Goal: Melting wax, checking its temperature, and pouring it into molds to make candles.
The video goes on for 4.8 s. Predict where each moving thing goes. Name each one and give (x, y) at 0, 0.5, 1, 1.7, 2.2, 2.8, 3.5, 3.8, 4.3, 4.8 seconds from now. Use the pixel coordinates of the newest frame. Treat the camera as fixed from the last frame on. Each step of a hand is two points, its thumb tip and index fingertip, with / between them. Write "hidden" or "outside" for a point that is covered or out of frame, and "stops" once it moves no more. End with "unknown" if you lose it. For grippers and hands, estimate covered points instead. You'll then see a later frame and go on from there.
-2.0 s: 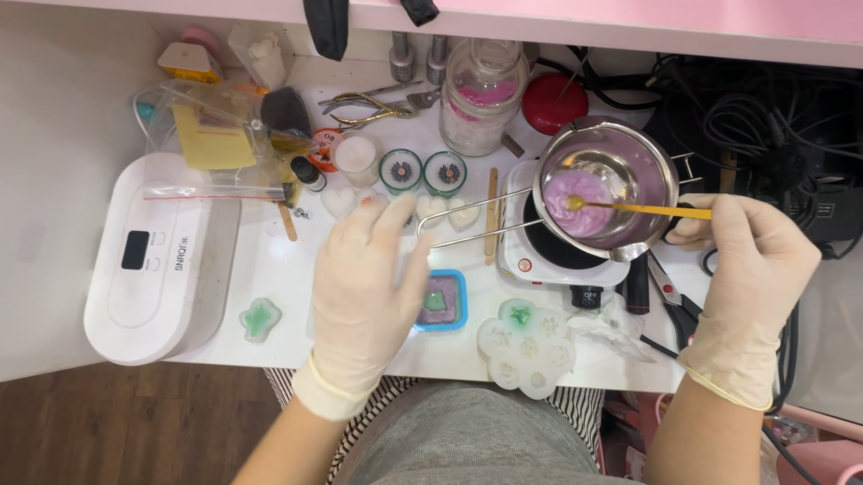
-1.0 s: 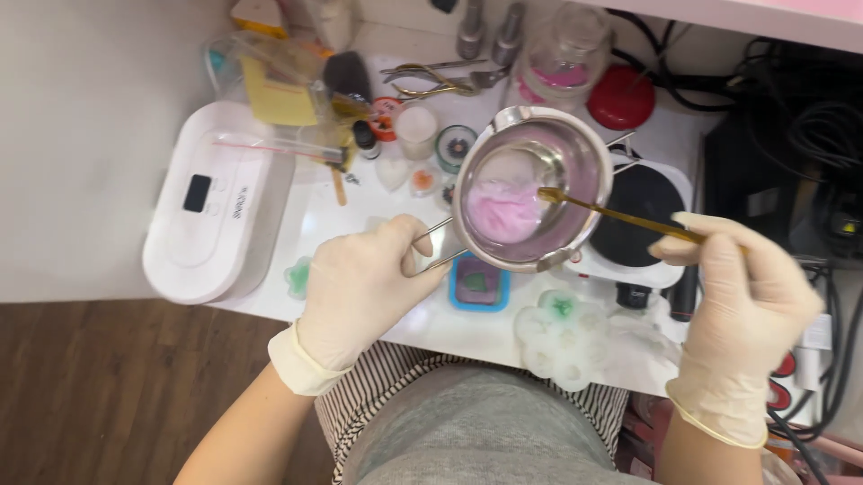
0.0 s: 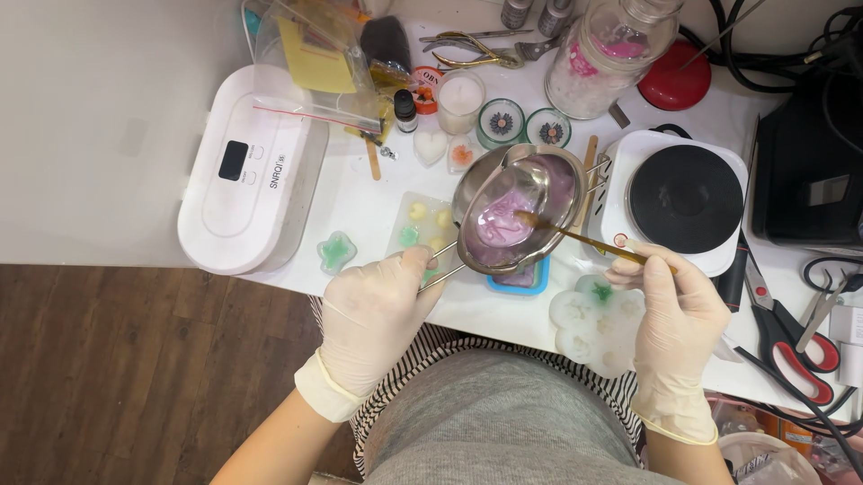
stainless steel melting pot: (519, 206) (527, 215) (530, 217) (532, 222) (536, 224) (532, 220) (533, 224) (531, 221) (527, 213) (512, 177)
long gold stirring spoon: (593, 242) (613, 255) (614, 254) (604, 259) (610, 264) (614, 261) (617, 262) (618, 262) (628, 258) (625, 239)
left hand: (441, 284)/(421, 258) (448, 288)/(432, 257) (450, 286)/(434, 260) (447, 283)/(435, 265) (448, 283)/(437, 269) (441, 276)/(434, 262) (433, 278)/(432, 268) (434, 278)/(431, 263) (442, 275)/(426, 244) (437, 256)/(416, 222)
right hand: (653, 260)/(639, 247) (678, 270)/(661, 260) (676, 269)/(660, 259) (663, 273)/(648, 263) (671, 279)/(655, 268) (672, 280)/(656, 266) (675, 280)/(660, 267) (677, 281)/(662, 268) (689, 276)/(677, 264) (693, 264)/(677, 246)

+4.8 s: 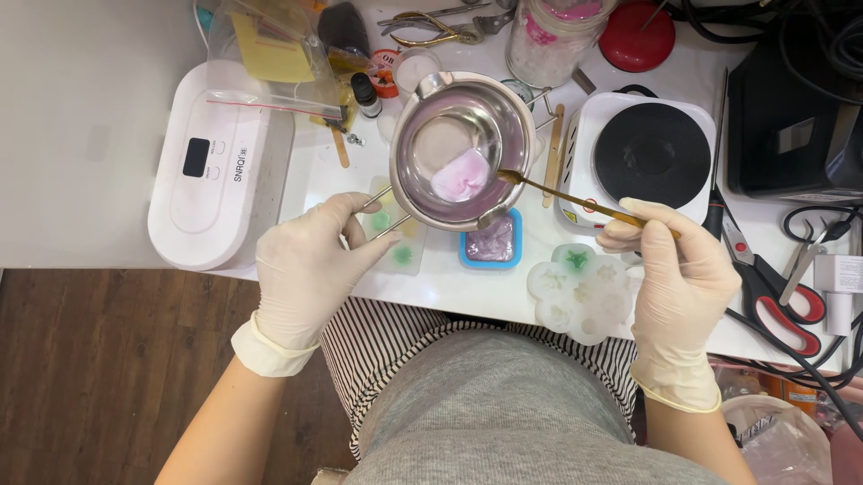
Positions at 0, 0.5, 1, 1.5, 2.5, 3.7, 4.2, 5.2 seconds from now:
stainless steel melting pot: (462, 151) (464, 153) (490, 155) (503, 159) (461, 120) (404, 115) (557, 151) (684, 203)
long gold stirring spoon: (584, 203) (570, 213) (632, 182) (586, 196) (522, 157) (481, 160) (610, 198) (731, 269)
left hand: (396, 238)/(371, 205) (396, 239)/(373, 210) (412, 238)/(390, 203) (425, 241)/(408, 198) (392, 216)/(361, 183) (335, 226)/(304, 193) (454, 232)/(431, 194) (557, 245)/(555, 201)
right hand: (651, 222)/(636, 205) (633, 227)/(621, 213) (709, 196)/(685, 191) (641, 192)/(620, 184) (578, 148)/(560, 144) (542, 150)/(528, 144) (694, 207)/(672, 197) (814, 314)/(802, 298)

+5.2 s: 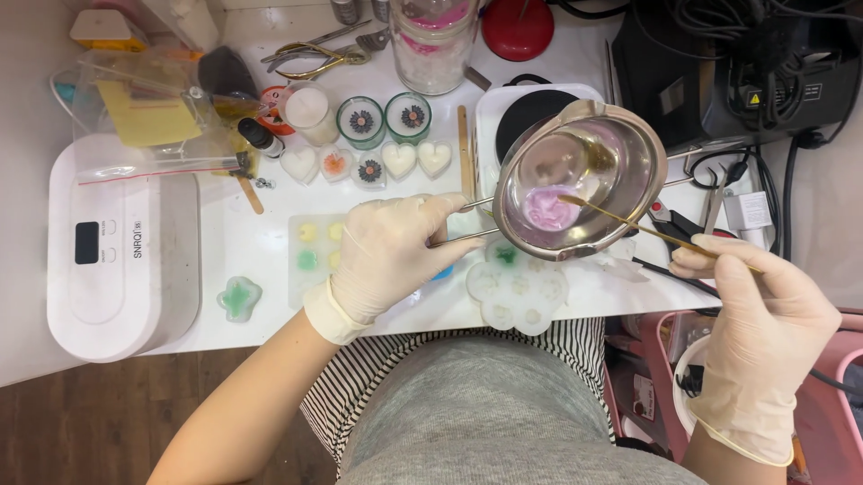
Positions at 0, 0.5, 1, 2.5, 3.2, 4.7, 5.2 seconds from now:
stainless steel melting pot: (580, 181) (580, 190) (580, 197) (575, 199) (574, 201) (565, 201) (565, 201)
long gold stirring spoon: (645, 230) (655, 249) (655, 244) stops
right hand: (721, 259)/(709, 245) (715, 271)/(697, 259) (712, 264)/(699, 255) stops

